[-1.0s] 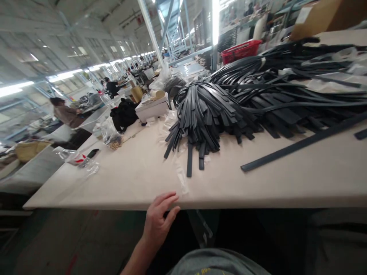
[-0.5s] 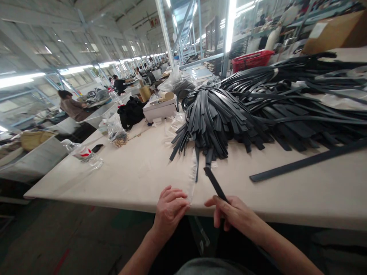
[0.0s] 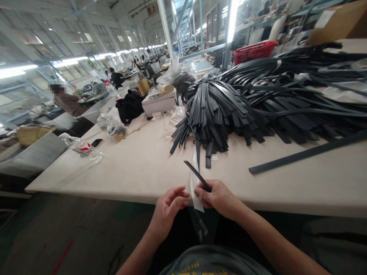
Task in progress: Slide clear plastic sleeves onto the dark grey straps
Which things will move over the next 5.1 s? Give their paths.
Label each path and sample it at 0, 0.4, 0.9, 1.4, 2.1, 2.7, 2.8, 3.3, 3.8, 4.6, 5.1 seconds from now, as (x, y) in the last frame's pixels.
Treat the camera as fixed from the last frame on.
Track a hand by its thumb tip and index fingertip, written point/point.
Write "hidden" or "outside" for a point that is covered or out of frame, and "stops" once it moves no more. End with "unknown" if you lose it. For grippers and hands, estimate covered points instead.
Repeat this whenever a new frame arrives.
dark grey strap: (202, 180) (197, 191) (214, 189) (180, 213) (163, 223) (159, 220) (159, 217) (156, 221) (157, 217) (202, 223) (175, 239)
clear plastic sleeve: (195, 187) (197, 178) (160, 157) (149, 186) (137, 216) (134, 222) (134, 223) (127, 220) (127, 221) (183, 222) (158, 236)
left hand: (184, 198)/(187, 190) (203, 203)/(204, 215) (113, 199)/(108, 214) unknown
right hand: (193, 191)/(199, 198) (201, 197)/(204, 205) (207, 192)/(200, 204) (176, 220)/(189, 249) (158, 232)/(171, 257) (164, 219)/(170, 233) (164, 217)/(170, 230) (160, 224)/(157, 214) (155, 217)/(151, 200) unknown

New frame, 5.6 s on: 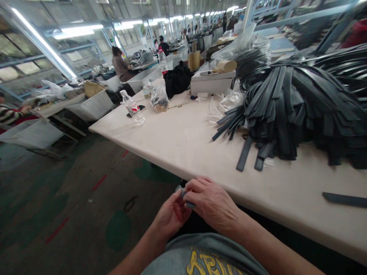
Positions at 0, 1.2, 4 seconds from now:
dark grey strap: (187, 200) (171, 188) hidden
clear plastic sleeve: (181, 193) (201, 209) hidden
dark grey strap: (346, 200) (346, 200) outside
left hand: (180, 192)/(185, 190) (172, 189)/(178, 188) (202, 190)/(205, 186)
right hand: (187, 205)/(186, 204) (213, 176)/(199, 181) outside

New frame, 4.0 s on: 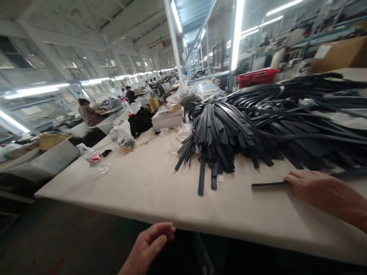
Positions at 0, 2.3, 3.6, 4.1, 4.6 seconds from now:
dark grey strap: (335, 176) hidden (286, 209) (280, 207) (282, 209)
clear plastic sleeve: hidden (171, 125) (205, 179) (199, 180) (204, 184)
left hand: (165, 234)/(171, 226) (154, 117)/(155, 128) (213, 212)/(210, 205) (195, 209)/(198, 210) (210, 227)/(210, 239)

